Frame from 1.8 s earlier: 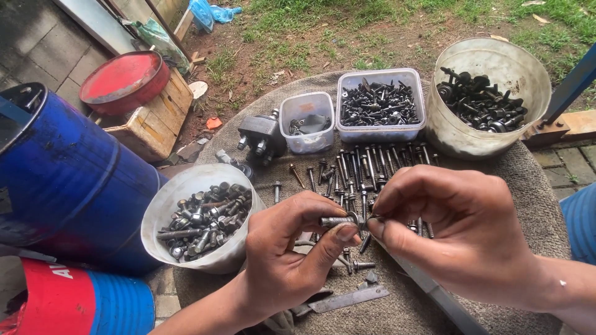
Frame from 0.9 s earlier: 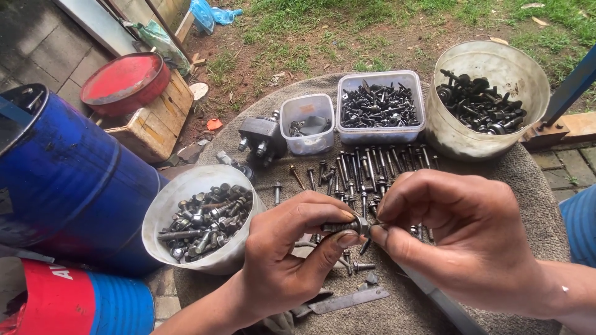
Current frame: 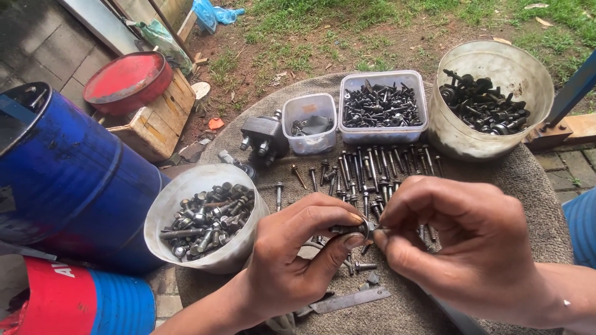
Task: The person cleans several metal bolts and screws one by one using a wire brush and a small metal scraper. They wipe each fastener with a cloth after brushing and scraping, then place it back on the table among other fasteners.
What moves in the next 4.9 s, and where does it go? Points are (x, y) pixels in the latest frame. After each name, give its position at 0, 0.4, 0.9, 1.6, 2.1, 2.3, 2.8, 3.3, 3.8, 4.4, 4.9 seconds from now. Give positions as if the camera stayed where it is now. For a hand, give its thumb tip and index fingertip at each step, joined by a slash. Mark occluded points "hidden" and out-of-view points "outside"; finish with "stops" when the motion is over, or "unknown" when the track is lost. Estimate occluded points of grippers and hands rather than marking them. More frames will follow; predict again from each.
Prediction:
small dark piece of sandpaper: (384, 229) (383, 223) (383, 229) (382, 222) (392, 210) (391, 218) (381, 232) (381, 223) (385, 206) (371, 238) (373, 236)
left hand: (357, 239)/(356, 221) (356, 237)/(355, 220) (357, 238)/(354, 223) (361, 238)/(360, 222) (361, 243)/(360, 225) (356, 242)/(356, 226) (356, 242)/(361, 228) (354, 238)/(361, 226) (356, 240)/(361, 230) (345, 241)/(352, 234) (353, 244)/(351, 242)
right hand: (375, 231)/(383, 232) (376, 228)/(386, 227) (376, 235)/(384, 235) (376, 228)/(388, 228) (382, 217)/(394, 211) (389, 228)/(398, 217) (376, 239)/(383, 237) (378, 229)/(385, 231) (382, 214)/(392, 210) (372, 241)/(380, 238) (371, 242)/(380, 240)

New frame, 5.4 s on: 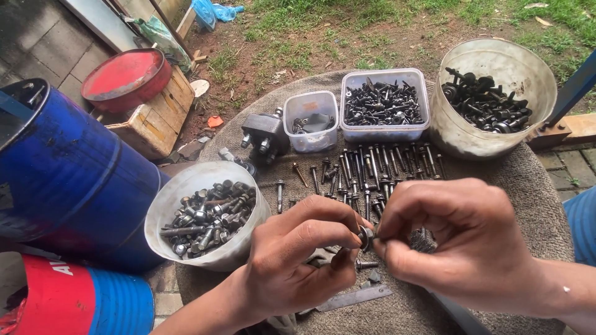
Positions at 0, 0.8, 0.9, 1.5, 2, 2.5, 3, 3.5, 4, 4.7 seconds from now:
flanged hex-head steel bolt: (363, 237) (360, 243) (360, 242) (362, 241) (364, 242) (363, 243) (364, 245) (362, 244) (364, 250) (355, 238)
left hand: (358, 243)/(353, 242) (353, 246)/(348, 249) (354, 247)/(347, 248) (359, 248)/(356, 249) (360, 254)/(358, 251) (358, 253)/(354, 251) (357, 251)/(350, 252) (352, 255)/(344, 248) (349, 267)/(353, 255) (360, 249)/(360, 228)
right hand: (375, 241)/(382, 243) (380, 241)/(393, 239) (379, 242)/(393, 244) (373, 242)/(383, 244) (376, 241)/(386, 245) (377, 237)/(393, 242) (377, 248)/(392, 254) (374, 230)/(366, 234) (366, 251)/(371, 235) (390, 230)/(391, 222)

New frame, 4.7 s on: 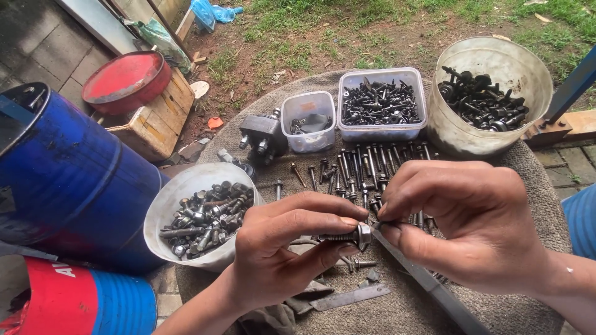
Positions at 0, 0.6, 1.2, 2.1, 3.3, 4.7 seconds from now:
flanged hex-head steel bolt: (348, 236) (360, 232) stops
left hand: (354, 247)/(353, 227) (350, 237)/(358, 223) stops
right hand: (384, 228)/(385, 221) (373, 235)/(375, 215) (374, 239)/(390, 226) (378, 230)/(367, 216) (381, 222)/(384, 211) (378, 232)/(378, 236)

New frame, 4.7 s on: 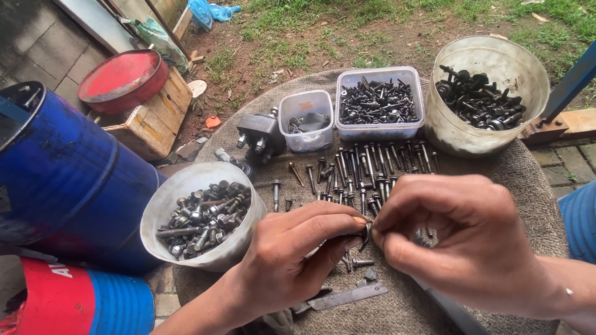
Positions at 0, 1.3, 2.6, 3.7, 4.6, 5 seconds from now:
flanged hex-head steel bolt: (363, 233) (362, 243) stops
small dark piece of sandpaper: (375, 230) (379, 236) (383, 221) (378, 247) (378, 235) (381, 210)
left hand: (350, 236)/(360, 224) (356, 252)/(358, 243) (356, 253)/(359, 247) (356, 254)/(358, 250) (359, 253)/(361, 244) (358, 255)/(359, 251)
right hand: (378, 231)/(378, 235) (382, 236)/(390, 244) (378, 226)/(402, 232) (372, 254)/(401, 252) (380, 243)/(392, 248) (384, 217)/(387, 217)

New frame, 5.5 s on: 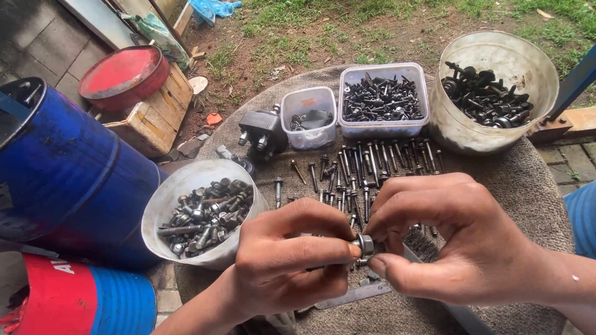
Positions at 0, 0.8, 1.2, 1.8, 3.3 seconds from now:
flanged hex-head steel bolt: (361, 245) (351, 239) (354, 240) (354, 243) (365, 245)
small dark piece of sandpaper: (383, 217) (376, 231) (373, 242) (376, 235) (377, 239)
left hand: (352, 258)/(355, 253) (353, 245)/(347, 232) (352, 245)/(353, 234) (356, 246)/(355, 239) (361, 253)/(358, 244)
right hand: (365, 260)/(370, 247) (383, 236)/(385, 227) (373, 242)/(377, 244) (382, 242)/(388, 247) (381, 247)/(396, 252)

